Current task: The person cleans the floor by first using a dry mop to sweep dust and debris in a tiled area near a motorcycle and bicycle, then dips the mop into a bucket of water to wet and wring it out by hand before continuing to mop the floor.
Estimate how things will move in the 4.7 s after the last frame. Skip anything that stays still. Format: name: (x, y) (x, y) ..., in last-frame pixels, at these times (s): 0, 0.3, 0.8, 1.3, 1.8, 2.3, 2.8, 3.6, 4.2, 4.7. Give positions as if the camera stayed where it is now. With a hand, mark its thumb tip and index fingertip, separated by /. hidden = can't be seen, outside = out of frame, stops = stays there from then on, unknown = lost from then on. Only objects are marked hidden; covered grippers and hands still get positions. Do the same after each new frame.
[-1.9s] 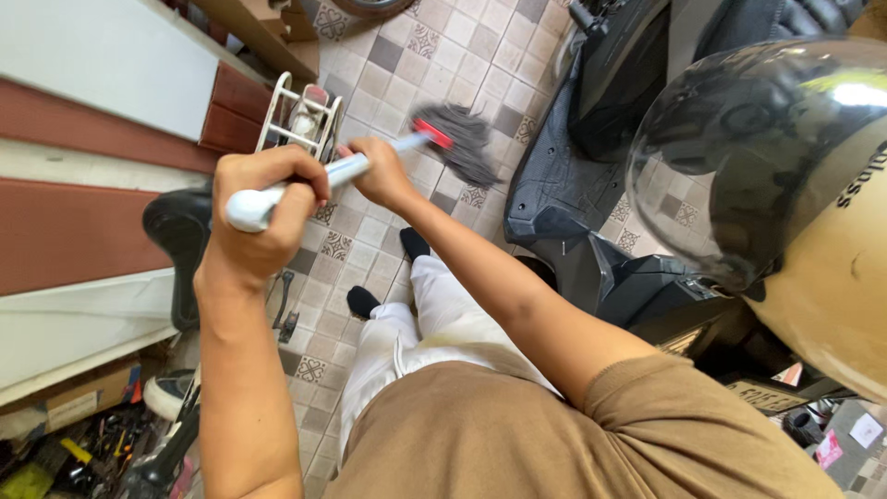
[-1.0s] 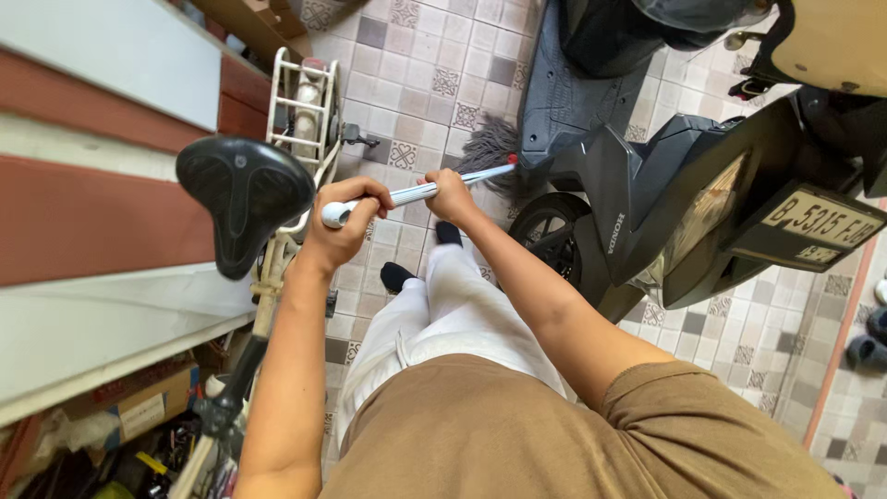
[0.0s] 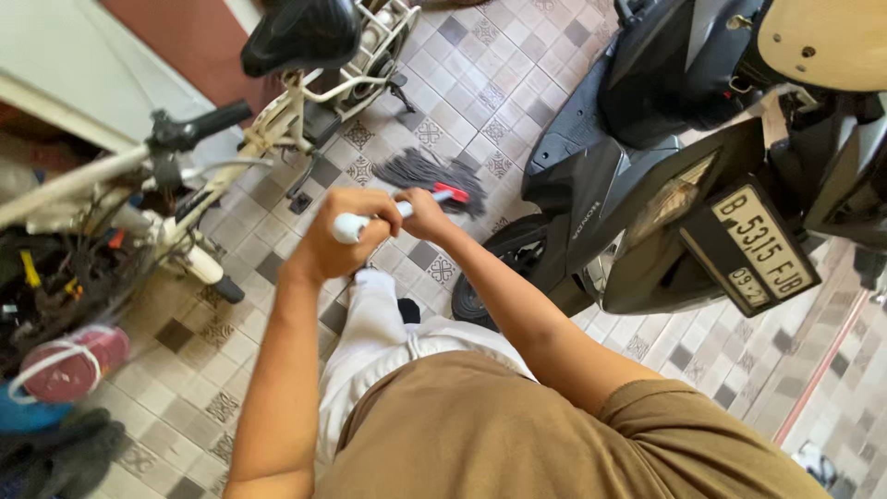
string mop with white handle, red clamp and grey head: (407, 208) (369, 273) outside outside (403, 457) outside outside outside outside outside
left hand: (380, 227)/(389, 230) (322, 318)/(333, 323) outside outside outside outside outside outside outside outside
right hand: (392, 221)/(393, 210) (372, 267)/(374, 264) (269, 486)/(264, 474) outside (402, 409)/(406, 402) outside outside (359, 496)/(351, 492) outside outside/(472, 495)

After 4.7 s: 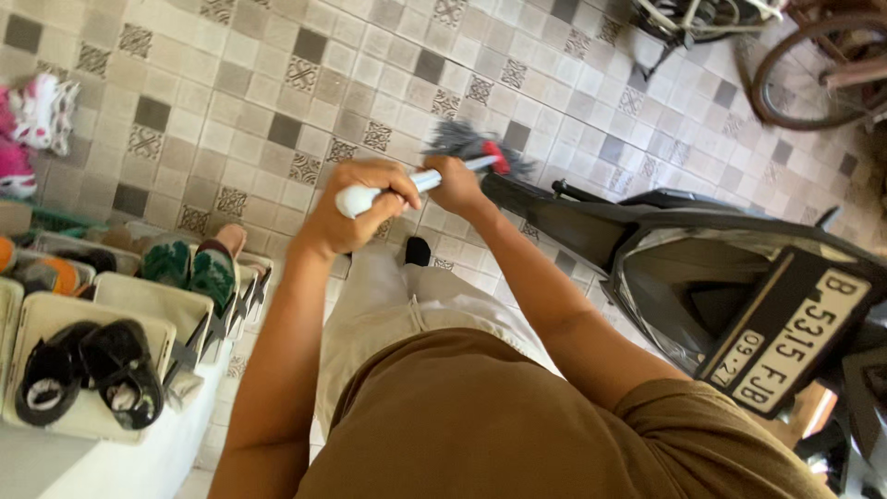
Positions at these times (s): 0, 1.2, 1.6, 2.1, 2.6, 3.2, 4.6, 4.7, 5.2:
string mop with white handle, red clamp and grey head: (430, 179) (300, 242) (394, 269) (232, 252) (377, 310) (479, 340) (416, 371) (402, 363) (191, 389)
left hand: (396, 203)/(406, 207) (206, 297)/(214, 306) (327, 302)/(333, 310) (168, 314)/(182, 320) (339, 394)/(347, 401) (452, 400)/(457, 398) (365, 434)/(370, 432) (345, 424)/(351, 421) (170, 492)/(180, 486)
right hand: (418, 181)/(420, 173) (311, 226)/(308, 217) (396, 254)/(399, 251) (219, 235)/(225, 218) (356, 281)/(363, 264) (466, 307)/(472, 312) (421, 334)/(426, 336) (406, 333)/(408, 328) (188, 346)/(186, 330)

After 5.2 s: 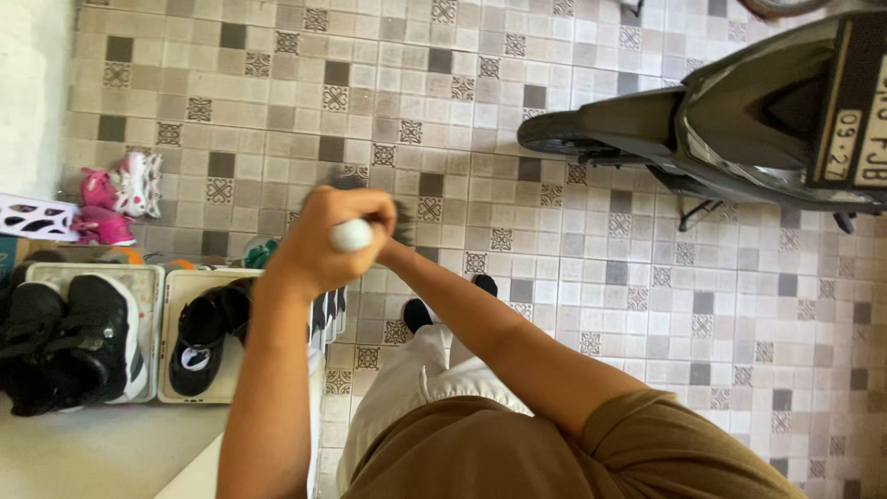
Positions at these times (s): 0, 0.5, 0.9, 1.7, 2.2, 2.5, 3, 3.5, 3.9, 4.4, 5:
string mop with white handle, red clamp and grey head: (352, 229) (431, 235) (508, 268) (378, 285) (576, 341) (577, 364) (455, 380) (550, 360) (549, 356) (425, 405) (530, 393)
left hand: (381, 230)/(386, 230) (412, 262)/(419, 262) (486, 298)/(487, 291) (429, 320)/(437, 319) (587, 394)/(599, 393) (575, 421)/(579, 419) (491, 476)/(496, 474) (569, 432)/(574, 430) (534, 409)/(540, 408) (491, 485)/(487, 493) (523, 455)/(529, 453)
right hand: (328, 243)/(323, 231) (413, 246)/(414, 228) (498, 259)/(509, 262) (351, 296)/(345, 282) (546, 323)/(546, 317) (552, 342)/(553, 339) (414, 342)/(429, 344) (517, 336)/(514, 327) (536, 338)/(528, 332) (395, 377)/(388, 371) (512, 366)/(510, 363)

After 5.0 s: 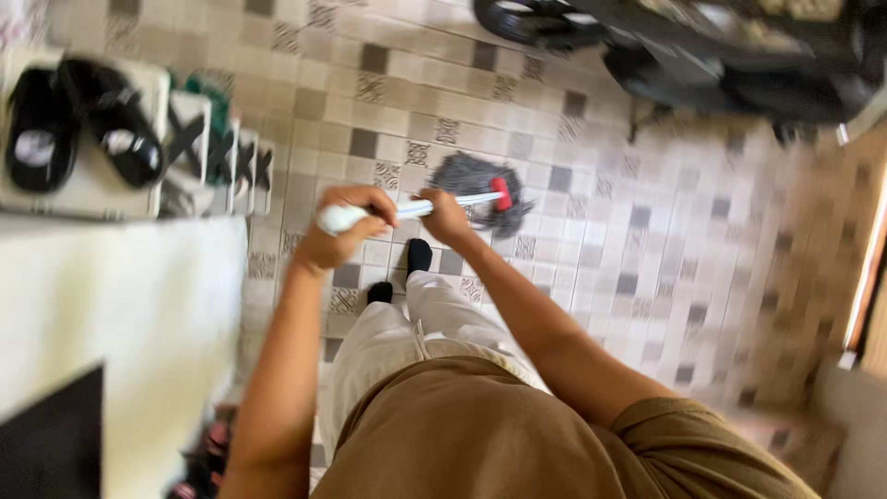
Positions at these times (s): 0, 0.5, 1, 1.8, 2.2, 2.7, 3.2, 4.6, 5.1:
string mop with white handle, red clamp and grey head: (421, 208) (500, 246) (644, 317) outside outside outside outside outside outside
left hand: (384, 227)/(390, 224) (510, 264)/(524, 264) (755, 382)/(757, 365) outside outside outside outside outside outside
right hand: (419, 208)/(418, 205) (484, 230)/(485, 224) (598, 275)/(599, 275) outside outside outside outside outside outside

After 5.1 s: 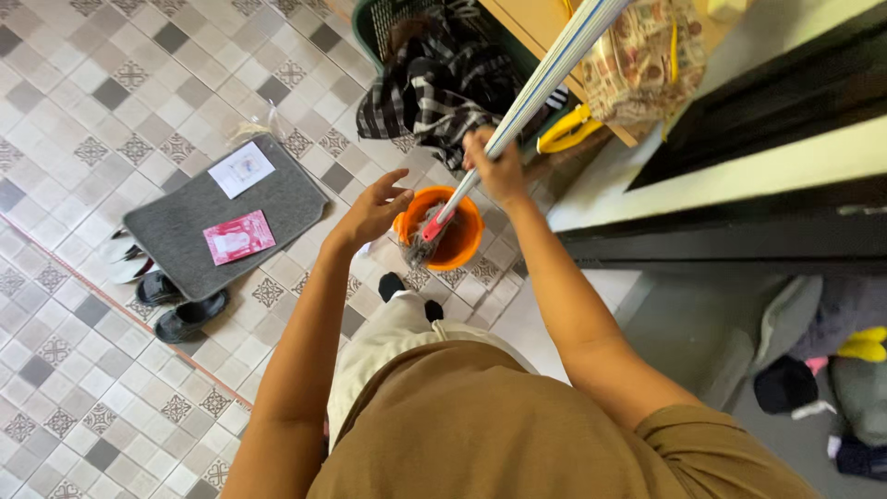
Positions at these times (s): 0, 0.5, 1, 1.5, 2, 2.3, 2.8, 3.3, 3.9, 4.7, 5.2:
string mop with white handle, red clamp and grey head: (496, 146) (510, 113) (573, 94) (502, 134) (568, 135) (503, 152) (591, 149) (514, 156) (594, 153) (617, 166) (490, 164)
left hand: (409, 196)/(405, 172) (412, 186)/(404, 165) (482, 210)/(468, 199) (478, 261)/(457, 249) (493, 258)/(471, 246) (489, 263)/(470, 251) (493, 265)/(475, 252) (494, 266)/(476, 254) (487, 270)/(471, 256) (477, 274)/(462, 260) (480, 263)/(465, 250)
right hand: (468, 141)/(475, 161) (477, 122)/(490, 139) (542, 112)/(552, 121) (479, 175)/(492, 180) (544, 101)/(557, 107) (478, 188)/(489, 191) (575, 96)/(587, 103) (492, 173)/(504, 187) (578, 99)/(567, 107) (605, 93)/(601, 92) (470, 192)/(485, 191)

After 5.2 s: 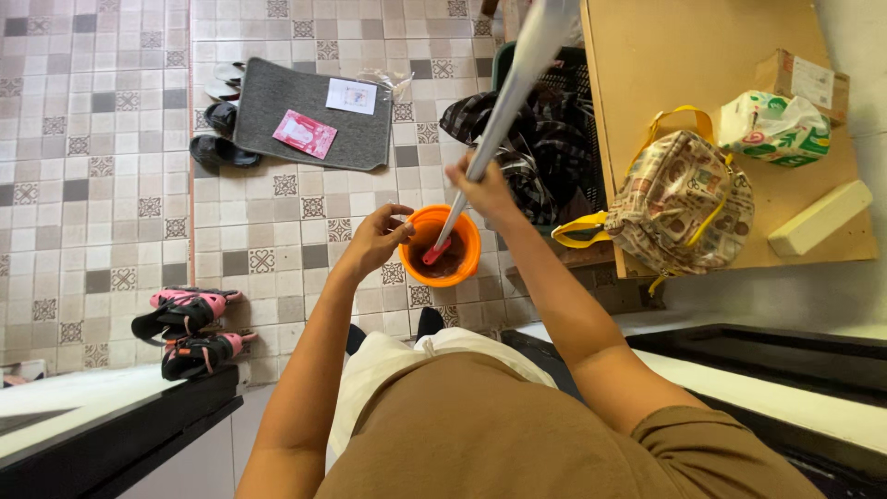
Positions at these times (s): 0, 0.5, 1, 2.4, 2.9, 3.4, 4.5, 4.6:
string mop with white handle, red clamp and grey head: (480, 161) (518, 143) (438, 160) (303, 260) (355, 292) (390, 309) (422, 291) (425, 287)
left hand: (411, 228)/(412, 214) (413, 227)/(414, 214) (400, 233)/(401, 220) (366, 254)/(365, 241) (350, 306)/(346, 296) (412, 287)/(407, 277) (408, 244)/(427, 267) (418, 232)/(447, 256)
right hand: (448, 168)/(460, 178) (527, 60)/(525, 67) (412, 165)/(426, 169) (322, 247)/(318, 227) (453, 277)/(452, 279) (446, 284)/(442, 284) (435, 253)/(430, 262) (434, 251)/(429, 260)

